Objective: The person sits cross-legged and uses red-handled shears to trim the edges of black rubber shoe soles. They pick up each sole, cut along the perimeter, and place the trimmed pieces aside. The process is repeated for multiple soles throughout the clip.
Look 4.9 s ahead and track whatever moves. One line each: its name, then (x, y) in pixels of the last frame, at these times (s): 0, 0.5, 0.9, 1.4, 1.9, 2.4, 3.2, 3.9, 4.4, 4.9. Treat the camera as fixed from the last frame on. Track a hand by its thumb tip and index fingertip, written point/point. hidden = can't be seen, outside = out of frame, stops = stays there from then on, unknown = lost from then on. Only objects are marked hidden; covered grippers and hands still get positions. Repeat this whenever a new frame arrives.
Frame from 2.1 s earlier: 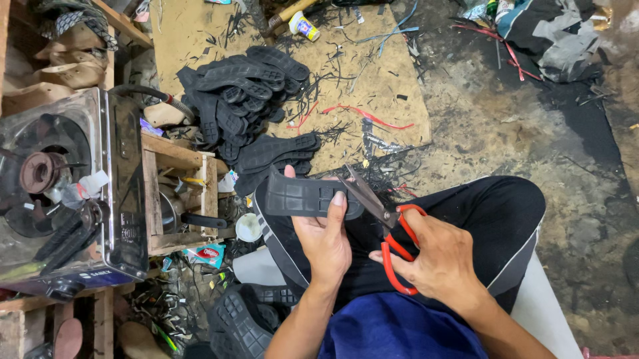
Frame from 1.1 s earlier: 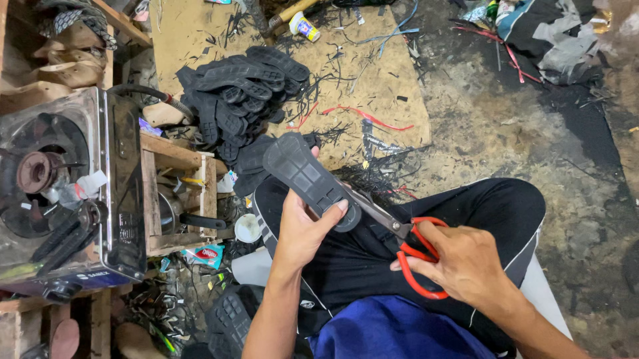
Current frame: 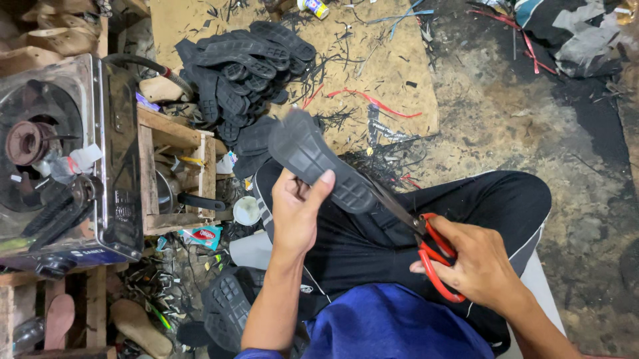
red-handled shears: (416, 225) (406, 213) (407, 211) (401, 206) (401, 210) (395, 203) (390, 202) (390, 199) (394, 198) (402, 212)
black rubber shoe sole: (319, 165) (331, 165) (330, 171) (328, 177) (324, 179) (335, 190) (330, 192) (336, 198) (336, 201) (336, 213)
left hand: (331, 173)/(320, 144) (342, 184)/(328, 157) (345, 188)/(319, 159) (352, 194)/(320, 163) (330, 181)/(303, 155) (338, 189)/(318, 162) (330, 186)/(305, 153) (338, 195)/(315, 159) (338, 197)/(325, 162) (339, 210)/(336, 171)
right hand: (412, 270)/(427, 222) (400, 254)/(430, 215) (400, 252)/(431, 219) (396, 243)/(428, 218) (391, 250)/(420, 209) (389, 241)/(421, 212) (383, 243)/(413, 206) (387, 240)/(415, 208) (391, 238)/(420, 209) (396, 260)/(415, 221)

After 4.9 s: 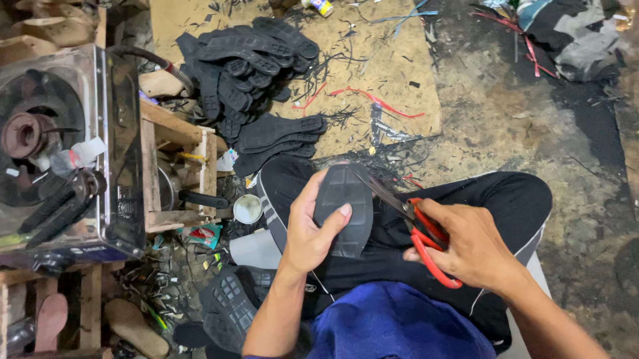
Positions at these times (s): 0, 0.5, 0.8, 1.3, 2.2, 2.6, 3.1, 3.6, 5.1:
red-handled shears: (408, 211) (409, 205) (409, 204) (420, 213) (420, 215) (440, 199) (398, 202) (394, 198) (398, 206)
black rubber shoe sole: (344, 211) (343, 222) (346, 227) (336, 225) (338, 226) (310, 106) (290, 182) (306, 194) (325, 180)
left hand: (348, 209)/(344, 169) (349, 218)/(348, 172) (350, 224)/(356, 179) (340, 226)/(357, 193) (347, 222)/(357, 199) (293, 156)/(272, 136) (337, 185)/(279, 157) (337, 193)/(278, 173) (346, 193)/(313, 142)
right hand: (403, 259)/(422, 220) (403, 256)/(426, 206) (406, 248)/(434, 204) (426, 254)/(441, 210) (428, 262)/(440, 210) (427, 228)/(438, 215) (383, 239)/(416, 197) (374, 235)/(413, 194) (391, 251)/(421, 207)

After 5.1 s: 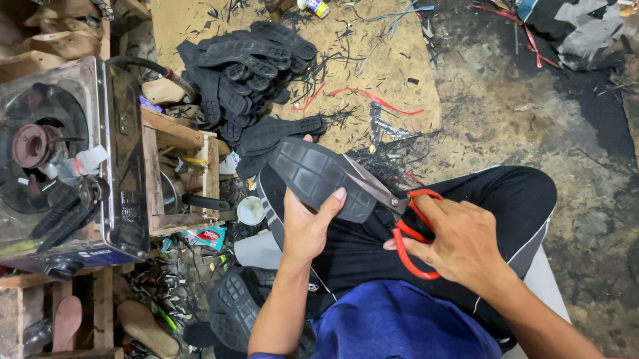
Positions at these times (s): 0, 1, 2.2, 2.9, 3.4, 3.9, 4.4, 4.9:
red-handled shears: (396, 203) (415, 203) (396, 209) (410, 217) (413, 210) (401, 213) (406, 212) (395, 203)
black rubber shoe sole: (321, 179) (328, 187) (313, 177) (306, 166) (310, 165) (317, 170) (319, 168) (337, 177)
left hand: (342, 192)/(308, 142) (341, 200)/(324, 143) (340, 190)/(322, 167) (297, 168)/(311, 122) (325, 167)/(310, 144) (341, 178)/(315, 151) (348, 185)/(321, 157) (356, 193)/(339, 175)
right hand: (390, 248)/(419, 204) (406, 229)/(425, 228) (398, 241)/(417, 212) (408, 246)/(417, 231) (409, 238)/(421, 225) (394, 244)/(413, 217) (398, 242)/(414, 219) (388, 235)/(408, 204)

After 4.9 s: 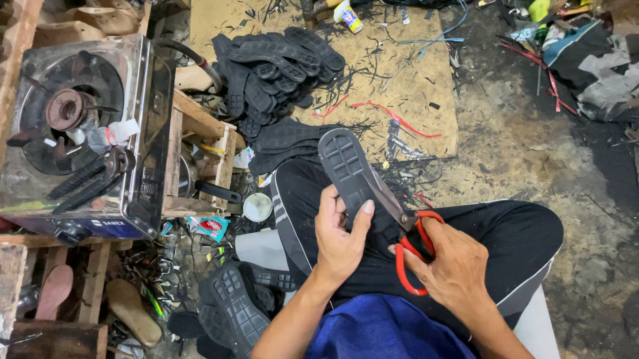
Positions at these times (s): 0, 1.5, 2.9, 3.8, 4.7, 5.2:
red-handled shears: (405, 220) (467, 215) (437, 224) (437, 229) (435, 236) (440, 243)
black rubber shoe sole: (357, 184) (292, 135) (306, 134) stops
black rubber shoe sole: (241, 307) hidden (405, 200) (383, 207) (370, 223) (366, 231)
left hand: (370, 204)/(355, 184) (324, 128)/(328, 115) (388, 190)/(386, 177) (367, 203)/(374, 176) (360, 218)/(375, 196) (361, 227)/(380, 210)
right hand: (394, 250)/(418, 223) (453, 214)/(466, 211) (426, 250)/(439, 238) (433, 262)/(453, 230) (434, 270)/(459, 240) (443, 277)/(464, 244)

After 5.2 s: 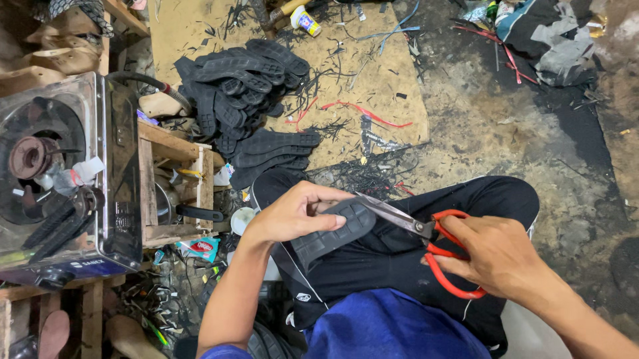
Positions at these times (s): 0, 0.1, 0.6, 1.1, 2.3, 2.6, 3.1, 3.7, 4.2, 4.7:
red-handled shears: (421, 228) (419, 229) (425, 237) (428, 238) (412, 225) (416, 228) (408, 224) (401, 220) (396, 214) (393, 211)
black rubber shoe sole: (334, 231) (335, 233) (329, 235) (323, 248) (320, 178) (319, 178) (297, 168) (307, 170) (315, 170) (317, 178)
left hand: (342, 226)/(359, 206) (343, 226)/(359, 206) (339, 233)/(360, 220) (337, 246)/(355, 243) (334, 186)/(314, 156) (321, 181)/(314, 150) (336, 189)/(310, 160) (347, 200)/(321, 160) (363, 210)/(337, 170) (342, 200)/(318, 174)
right hand: (429, 262)/(444, 226) (430, 264)/(440, 223) (443, 271)/(448, 235) (456, 268)/(453, 233) (407, 251)/(415, 242) (411, 254)/(421, 241) (402, 262)/(426, 223) (397, 261)/(421, 223) (391, 252)/(416, 216) (387, 251)/(413, 215)

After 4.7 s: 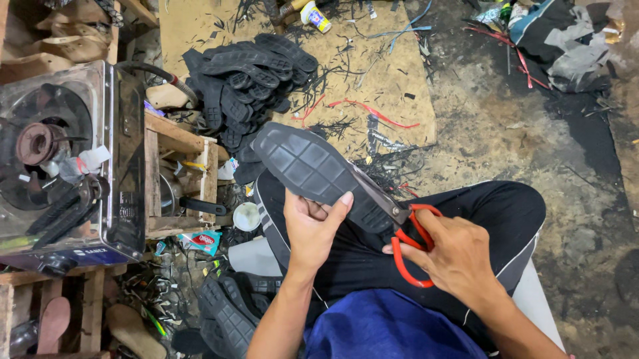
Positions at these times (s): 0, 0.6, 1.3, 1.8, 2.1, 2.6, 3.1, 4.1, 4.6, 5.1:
red-handled shears: (397, 212) (407, 208) (397, 210) (395, 218) (394, 215) (395, 210) (394, 207) (404, 216) (427, 200) (397, 213)
black rubber shoe sole: (321, 176) (328, 187) (333, 193) (334, 199) (336, 199) (347, 203) (349, 207) (334, 229) (332, 225) (340, 207)
left hand: (346, 199)/(323, 172) (333, 191)/(318, 168) (341, 198)/(330, 173) (337, 195)/(329, 172) (340, 197)/(331, 171) (348, 199)/(339, 174) (350, 202)/(340, 175) (339, 225)/(350, 190) (337, 224)/(352, 189) (343, 201)/(344, 171)
right hand: (389, 252)/(417, 217) (397, 241)/(419, 221) (393, 244)/(418, 213) (393, 251)/(415, 223) (392, 247)/(409, 217) (391, 245)/(415, 215) (389, 245)/(415, 212) (409, 249)/(429, 219) (426, 234)/(447, 211) (390, 245)/(409, 221)

